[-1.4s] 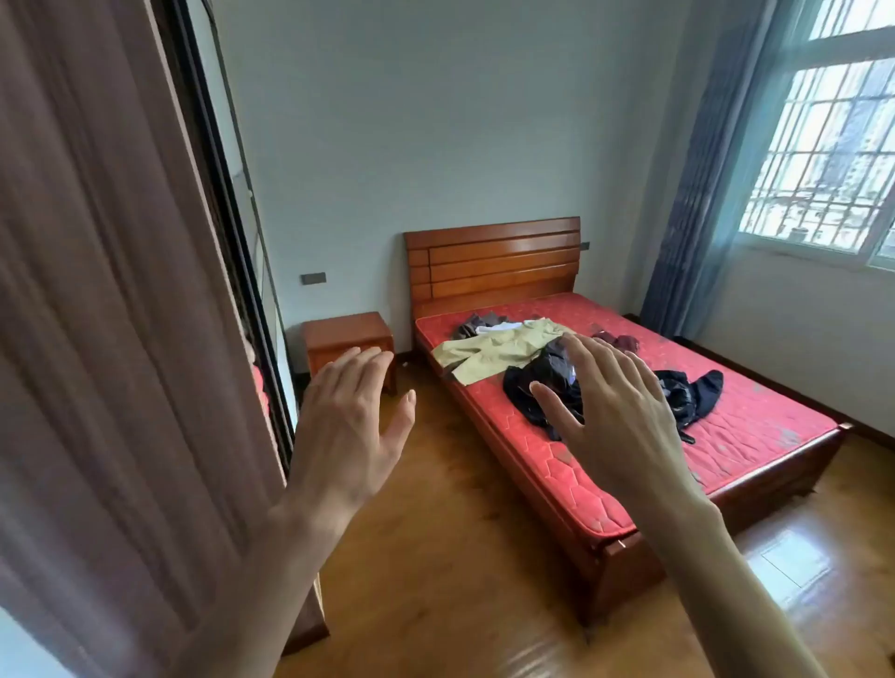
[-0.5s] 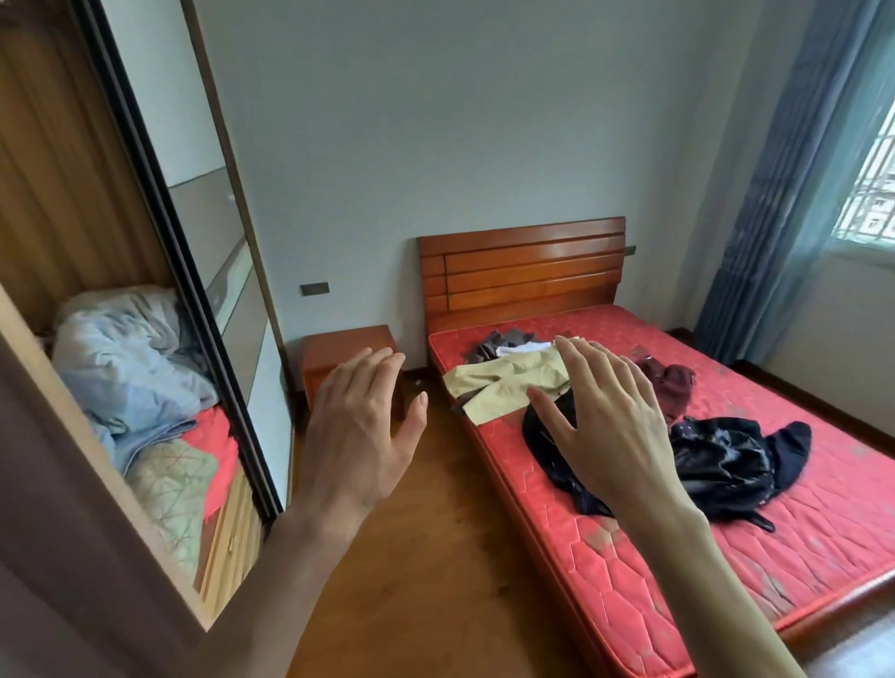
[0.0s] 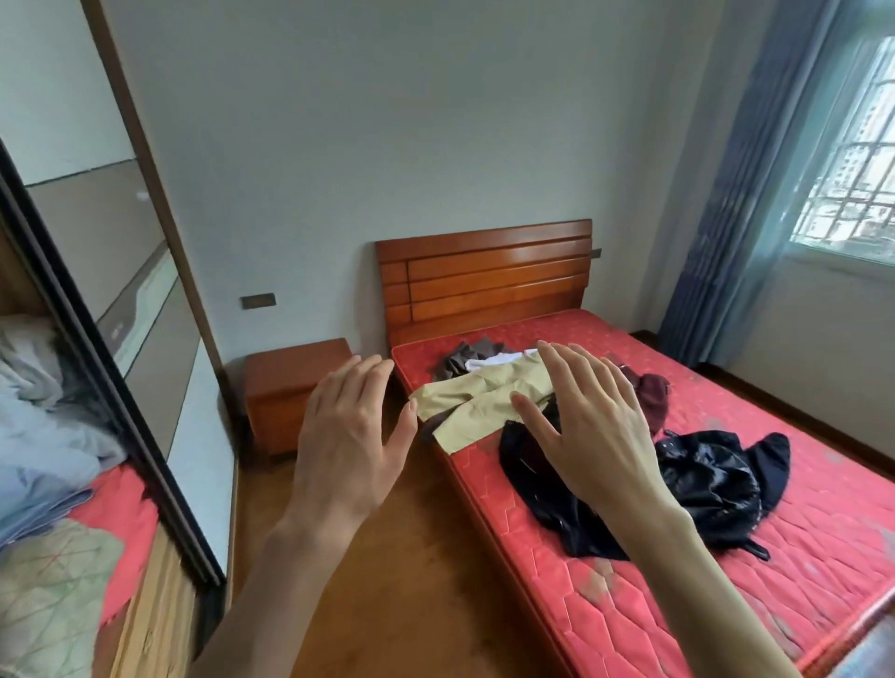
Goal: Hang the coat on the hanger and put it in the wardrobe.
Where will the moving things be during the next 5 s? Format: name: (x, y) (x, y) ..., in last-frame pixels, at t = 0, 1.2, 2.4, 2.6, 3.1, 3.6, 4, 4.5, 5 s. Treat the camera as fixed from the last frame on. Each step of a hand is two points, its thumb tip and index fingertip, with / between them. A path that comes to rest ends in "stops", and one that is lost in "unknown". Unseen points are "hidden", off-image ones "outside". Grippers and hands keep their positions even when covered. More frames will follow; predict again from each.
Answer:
maroon coat with black lining: (646, 403) (646, 403) (646, 403) (646, 403) (646, 403) (646, 403) (646, 403) (597, 409) (594, 401)
left hand: (412, 397)/(388, 368) (464, 263)/(456, 254) (570, 265)/(573, 257) (576, 271)/(581, 264) (579, 320)/(586, 314) (590, 394)/(598, 392) (593, 432)/(603, 431) (595, 444)/(606, 452) (599, 424)/(612, 431)
right hand: (520, 394)/(548, 346) (500, 260)/(520, 239) (609, 256)/(634, 248) (613, 266)/(637, 261) (616, 323)/(638, 320) (603, 413)/(623, 415) (593, 452)/(610, 454) (586, 474)/(601, 478) (604, 458)/(610, 457)

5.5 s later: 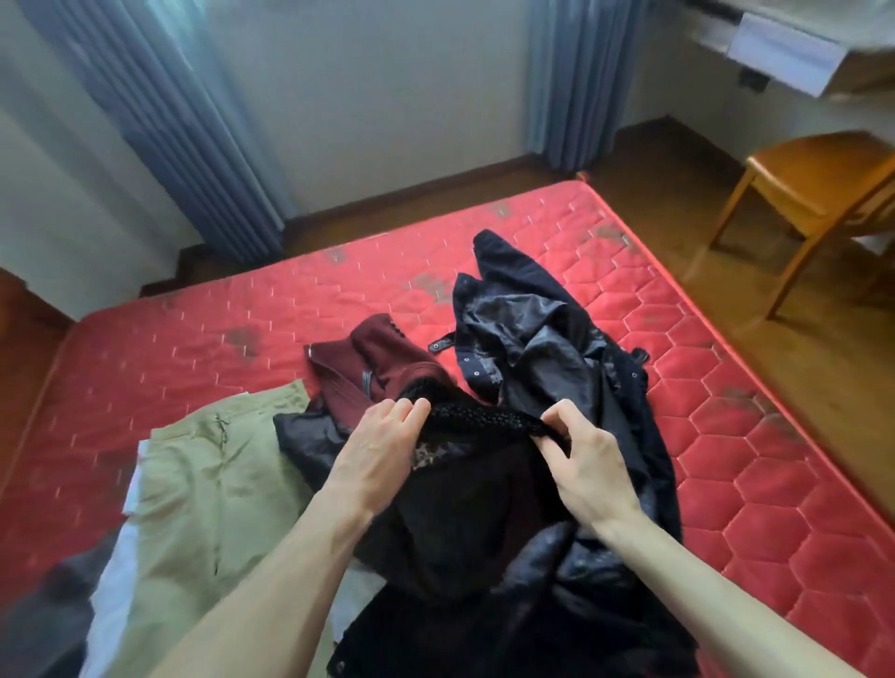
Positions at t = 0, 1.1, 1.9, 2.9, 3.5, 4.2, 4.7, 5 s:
left hand: (388, 449)/(416, 418) (414, 129)/outside unknown

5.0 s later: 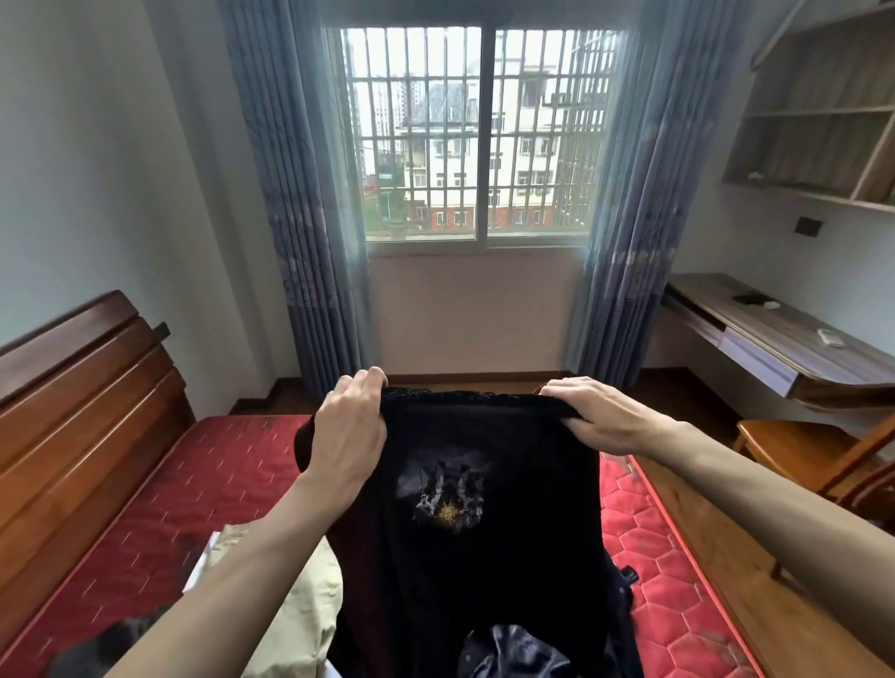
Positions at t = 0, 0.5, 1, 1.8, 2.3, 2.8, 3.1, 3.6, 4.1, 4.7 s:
maroon coat with black lining: (468, 538) (481, 559) (495, 548) (550, 574) outside hidden hidden hidden hidden hidden
left hand: (354, 413)/(375, 391) (377, 420)/(366, 432) (429, 377)/(385, 397) (484, 363)/(447, 385) (662, 450)/(616, 460) outside unknown
right hand: (564, 418)/(541, 416) (556, 363)/(572, 395) (625, 374)/(614, 376) (672, 444)/(696, 420) outside unknown

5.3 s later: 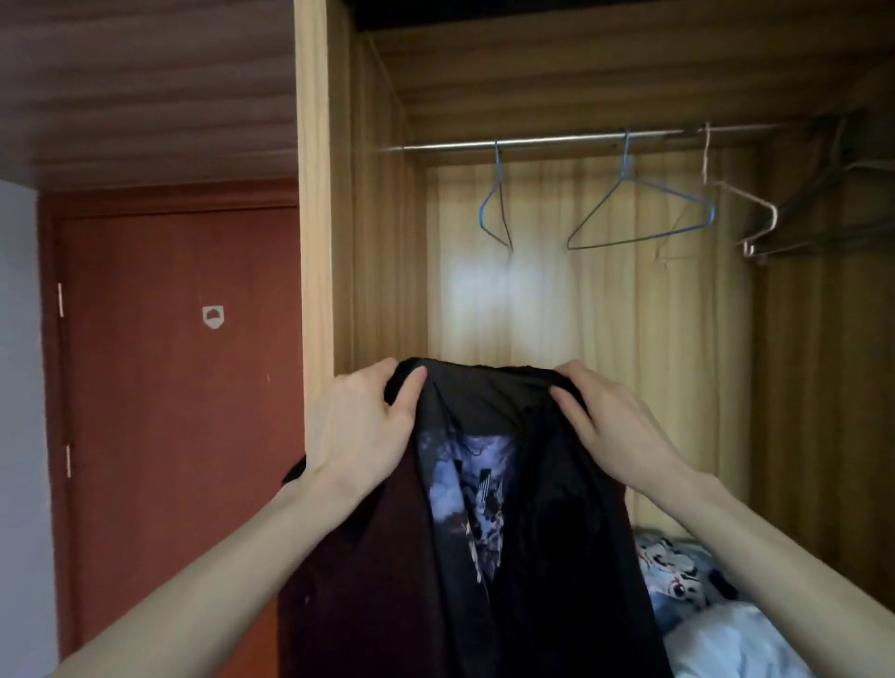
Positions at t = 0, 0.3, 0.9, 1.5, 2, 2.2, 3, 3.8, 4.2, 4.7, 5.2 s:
maroon coat with black lining: (468, 545) (491, 449) (443, 379) (456, 369) (465, 435) (472, 467) (470, 586) outside outside (474, 655) (477, 670)
blue wire hanger: (495, 212) (495, 212) (496, 210) (498, 192) (570, 316) (595, 329) (643, 464) (566, 575) (539, 525) (532, 444) (476, 451)
left hand: (416, 367)/(390, 409) (443, 290)/(426, 327) (458, 253)/(440, 273) (462, 258)/(442, 277) (470, 297)/(458, 325) (475, 320)/(467, 347) (481, 370)/(461, 394) (525, 490)/(493, 517) (505, 472)/(470, 494) (500, 408)/(463, 433) (458, 420)/(412, 449)
right hand: (554, 389)/(553, 388) (563, 330)/(562, 320) (507, 206)/(500, 214) (495, 186)/(489, 181) (555, 262)/(570, 295) (586, 287)/(598, 327) (618, 427)/(617, 444) (528, 498)/(533, 522) (582, 483)/(530, 532) (518, 592)/(525, 549) (588, 544)/(588, 531)

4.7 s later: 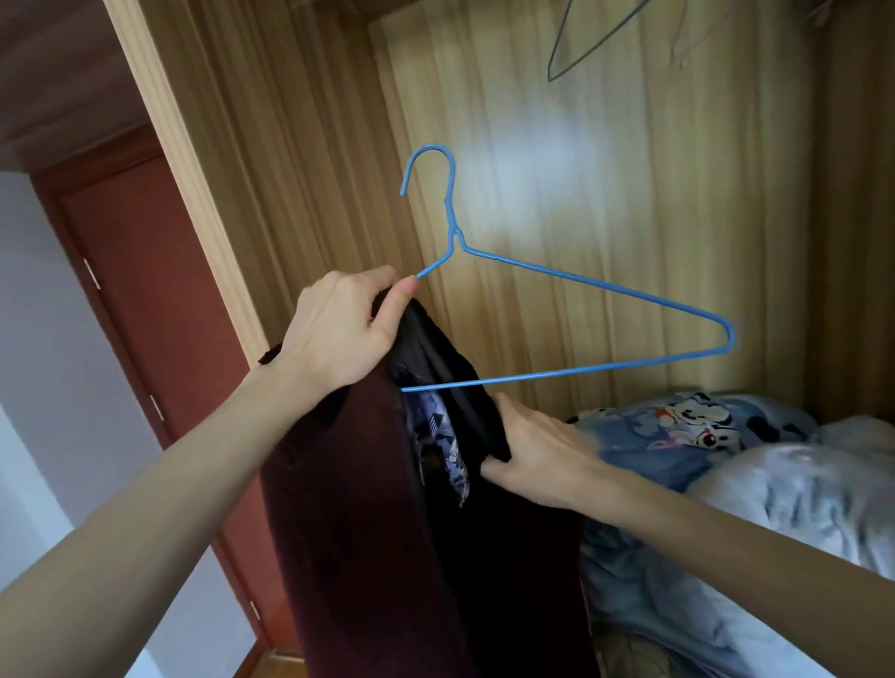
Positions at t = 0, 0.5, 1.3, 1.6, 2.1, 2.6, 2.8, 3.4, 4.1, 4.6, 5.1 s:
maroon coat with black lining: (420, 517) (442, 528) (513, 542) (539, 530) (524, 527) (528, 528) (541, 532) (530, 523) (551, 543) (556, 536) (552, 527)
blue wire hanger: (475, 315) (417, 333) (476, 362) (499, 348) (482, 353) (487, 352) (499, 368) (499, 351) (505, 379) (509, 370) (533, 369)
left hand: (409, 279)/(377, 314) (363, 300)/(335, 341) (421, 349)/(397, 385) (446, 332)/(420, 382) (429, 323)/(402, 377) (436, 334)/(390, 369) (441, 361)/(410, 393) (431, 343)/(402, 376) (468, 383)/(454, 385) (463, 351)/(444, 372) (495, 353)/(472, 370)
right hand: (480, 459)/(490, 420) (575, 408)/(578, 395) (597, 326)/(573, 302) (583, 296)/(575, 287) (610, 318)/(629, 307) (559, 313)/(576, 315) (576, 319)/(585, 320) (620, 333)/(641, 324) (613, 342)/(636, 346) (642, 340)/(666, 319) (632, 324)/(620, 321)

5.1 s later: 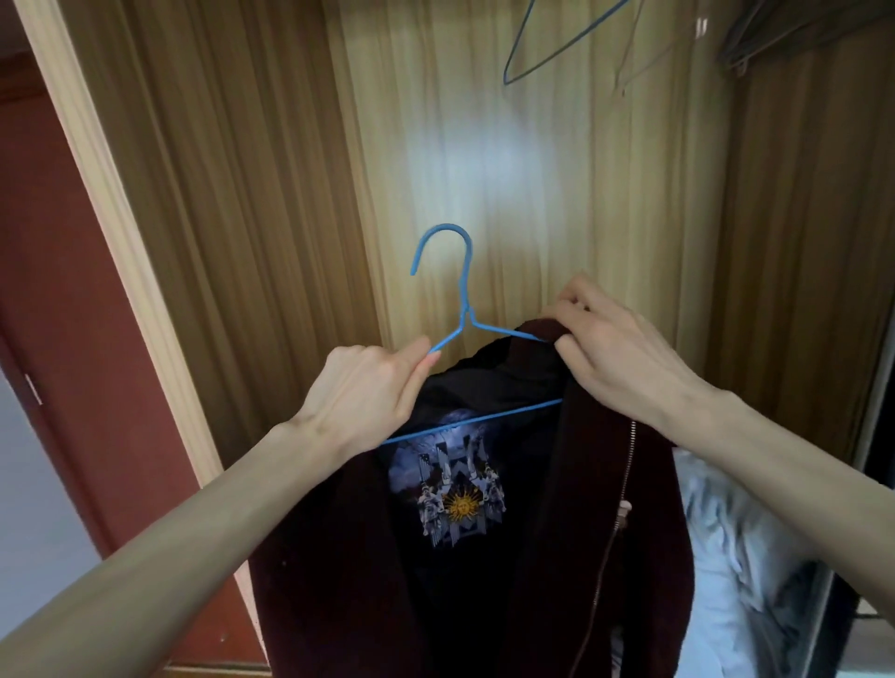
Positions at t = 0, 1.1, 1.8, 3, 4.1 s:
maroon coat with black lining: (475, 531) (506, 577) (500, 564) (534, 469) (452, 162)
blue wire hanger: (468, 370) (488, 422) (500, 427) (492, 319) (385, 7)
left hand: (431, 352)/(407, 368) (451, 435)/(432, 447) (429, 381)/(398, 407) (445, 290)/(432, 311) (365, 54)/(363, 35)
right hand: (566, 332)/(555, 328) (537, 371)/(547, 387) (559, 383)/(566, 392) (586, 279)/(603, 281) outside

